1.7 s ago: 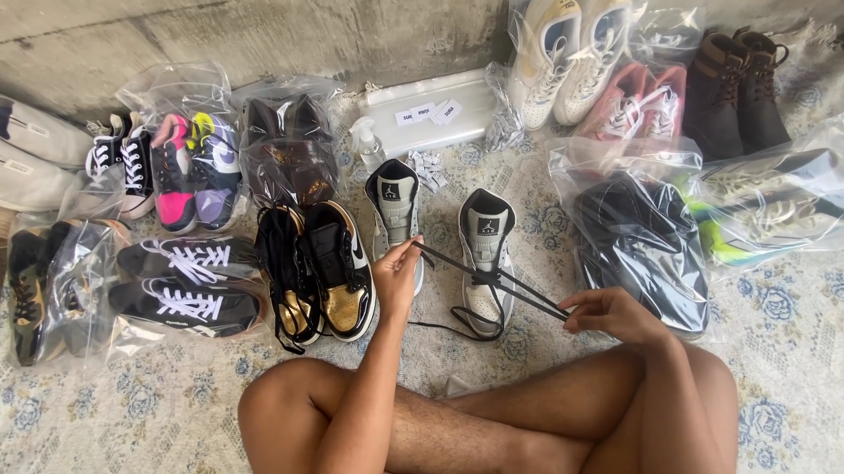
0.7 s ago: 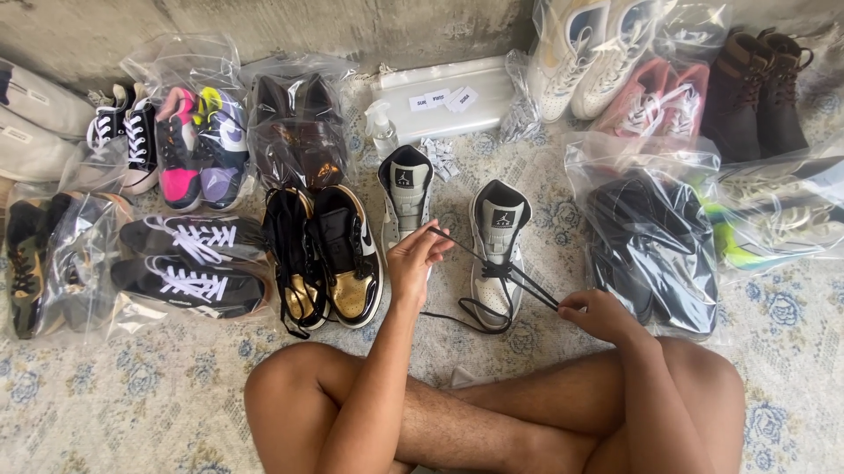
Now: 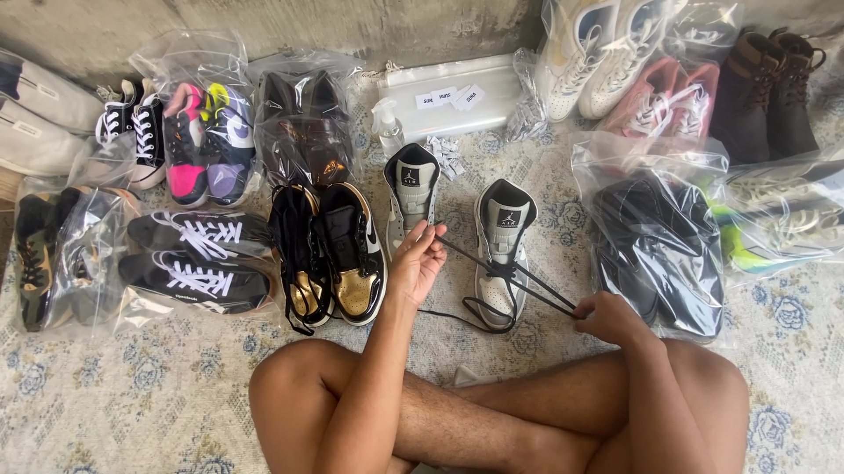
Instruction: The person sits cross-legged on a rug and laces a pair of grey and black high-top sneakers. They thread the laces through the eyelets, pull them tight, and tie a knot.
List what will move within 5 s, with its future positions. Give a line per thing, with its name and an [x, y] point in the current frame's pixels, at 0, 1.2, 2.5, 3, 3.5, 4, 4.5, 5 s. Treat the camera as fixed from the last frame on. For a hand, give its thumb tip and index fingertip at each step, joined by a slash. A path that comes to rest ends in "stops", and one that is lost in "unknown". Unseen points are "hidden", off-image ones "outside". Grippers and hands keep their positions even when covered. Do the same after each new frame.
black shoelace: [501, 271] [497, 275] [500, 294] [501, 300] stops
left hand: [431, 228]/[425, 218] [486, 258]/[487, 246] [477, 255]/[480, 261] [479, 257]/[480, 263] [480, 264]/[479, 268] [488, 264]/[483, 265] [492, 263]/[485, 271] [500, 265]/[485, 268]
right hand: [574, 328]/[575, 320] [475, 284]/[494, 254] [528, 316]/[523, 307] [526, 302]/[521, 295] [506, 273]/[501, 268] [503, 271]/[494, 260] [502, 269]/[498, 267] [503, 267]/[502, 270]

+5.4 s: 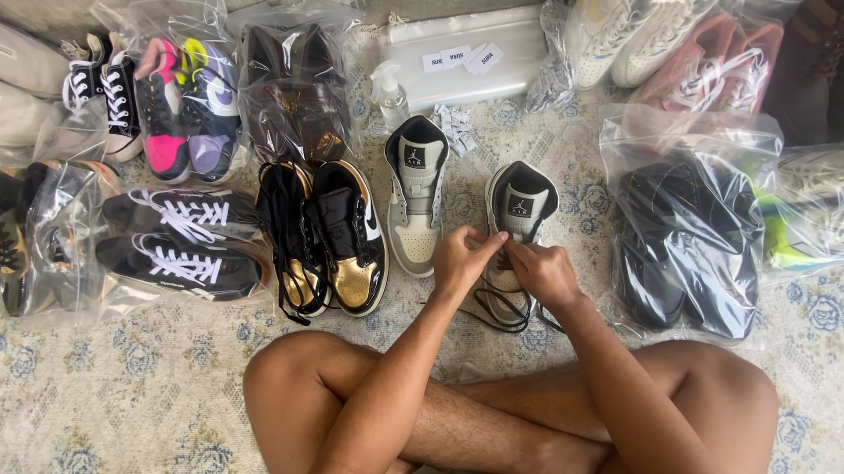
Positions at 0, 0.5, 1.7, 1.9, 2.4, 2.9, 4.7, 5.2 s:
black shoelace: [504, 292] [513, 278] [512, 255] [512, 253] [514, 259] [515, 256] hidden hidden
left hand: [502, 236]/[485, 246] [506, 238]/[486, 245] [379, 223]/[373, 210] [398, 229]/[384, 213] [504, 250]/[492, 240] [499, 244]/[497, 243] [498, 235]/[495, 236] [500, 237]/[498, 236]
right hand: [512, 250]/[505, 248] [544, 257]/[537, 254] [572, 252]/[569, 248] [567, 256]/[565, 253] [561, 240]/[555, 243] [569, 228]/[563, 230] unknown

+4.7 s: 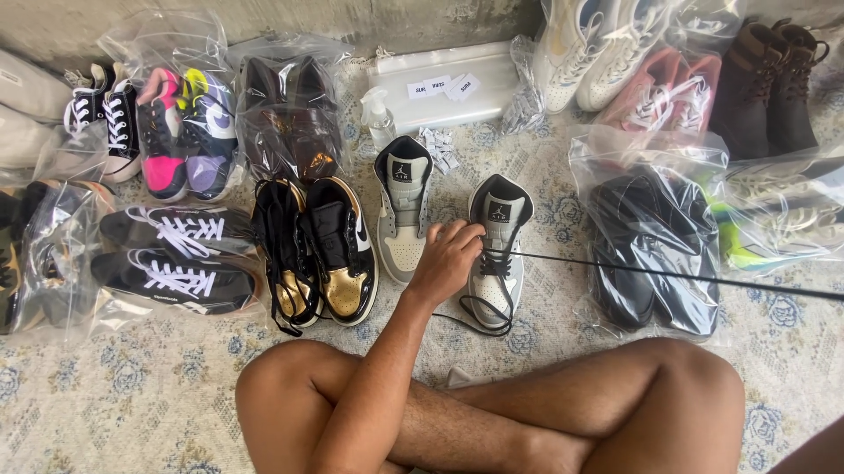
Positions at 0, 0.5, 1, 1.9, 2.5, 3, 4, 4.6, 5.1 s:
black shoelace: hidden hidden [510, 276] [496, 268] [500, 321] [488, 304] [458, 279] [477, 297] [479, 290]
left hand: [479, 246]/[477, 247] [481, 248]/[480, 248] [494, 262]/[498, 257] [542, 370]/[545, 371] [502, 269]/[494, 275] [478, 265]/[470, 267] [416, 303]/[422, 321] [457, 255]/[459, 240] [476, 253]/[473, 251]

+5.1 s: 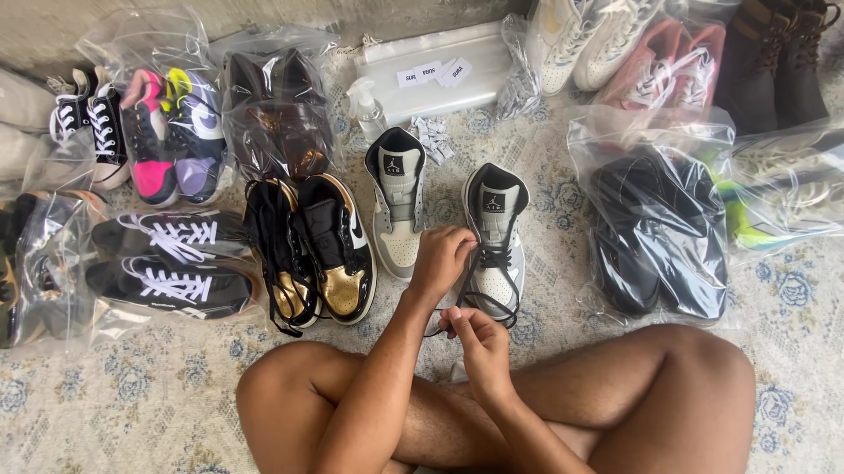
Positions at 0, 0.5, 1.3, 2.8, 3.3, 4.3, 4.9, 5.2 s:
black shoelace: [479, 283] [482, 281] [455, 243] [476, 263] [485, 263] [489, 265] [495, 265] [503, 264]
left hand: [475, 245]/[472, 244] [461, 254]/[462, 255] [481, 263]/[482, 237] [421, 304]/[422, 313] [444, 258]/[441, 259] [473, 253]/[470, 250] [481, 255]/[498, 244] [494, 263]/[501, 256]
right hand: [455, 313]/[440, 319] [448, 314]/[436, 323] [443, 266]/[419, 281] [433, 277]/[426, 286] [431, 296]/[432, 302] [492, 271]/[519, 253] [491, 275]/[497, 275] [521, 256]/[513, 269]

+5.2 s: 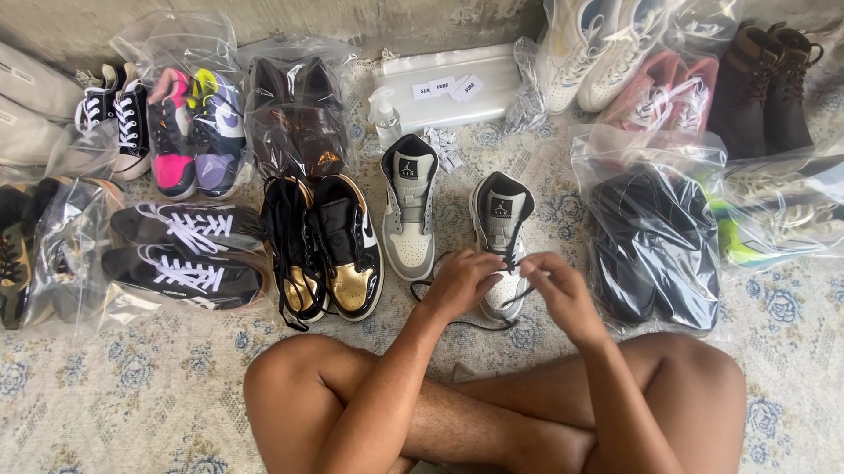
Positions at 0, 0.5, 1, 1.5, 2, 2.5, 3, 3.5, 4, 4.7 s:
black shoelace: [508, 275] [529, 273] [546, 300] [507, 307] [506, 297] [495, 283] [495, 291] [536, 277] [538, 253] [536, 252]
left hand: [498, 275]/[505, 269] [512, 287]/[516, 278] [526, 319]/[523, 313] [551, 402]/[557, 399] [502, 267]/[509, 281] [508, 283]/[506, 297] [499, 273]/[505, 288] [505, 280]/[513, 269] [492, 267]/[494, 244] [490, 259]/[489, 261]
right hand: [526, 266]/[517, 279] [665, 232]/[653, 262] outside/[812, 204] [545, 235]/[493, 266] [518, 294]/[492, 320] [479, 323]/[505, 335] [479, 319]/[491, 331] [623, 268]/[601, 289] [688, 237]/[690, 249] [676, 223]/[666, 231]

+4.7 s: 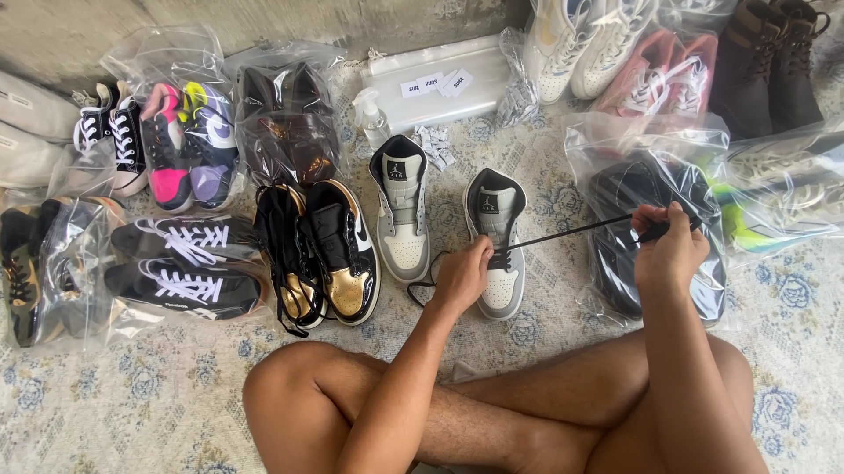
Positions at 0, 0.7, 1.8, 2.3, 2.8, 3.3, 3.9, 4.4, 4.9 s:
black shoelace: [534, 242] [532, 244] [494, 277] [494, 299] [497, 307] [504, 306] [495, 265] stops
left hand: [488, 251]/[487, 253] [508, 256]/[507, 262] [514, 322]/[518, 328] [468, 354]/[467, 356] [438, 353]/[435, 335] [439, 350]/[434, 331] [499, 284]/[506, 270] [503, 292]/[501, 294] [499, 288]/[500, 290]
right hand: [678, 206]/[667, 215] [669, 195]/[660, 204] [522, 292]/[504, 297] [579, 243]/[566, 243] [683, 199]/[684, 205] [717, 206]/[720, 212] [533, 274]/[542, 285] [516, 288]/[525, 297] [518, 280]/[514, 292]

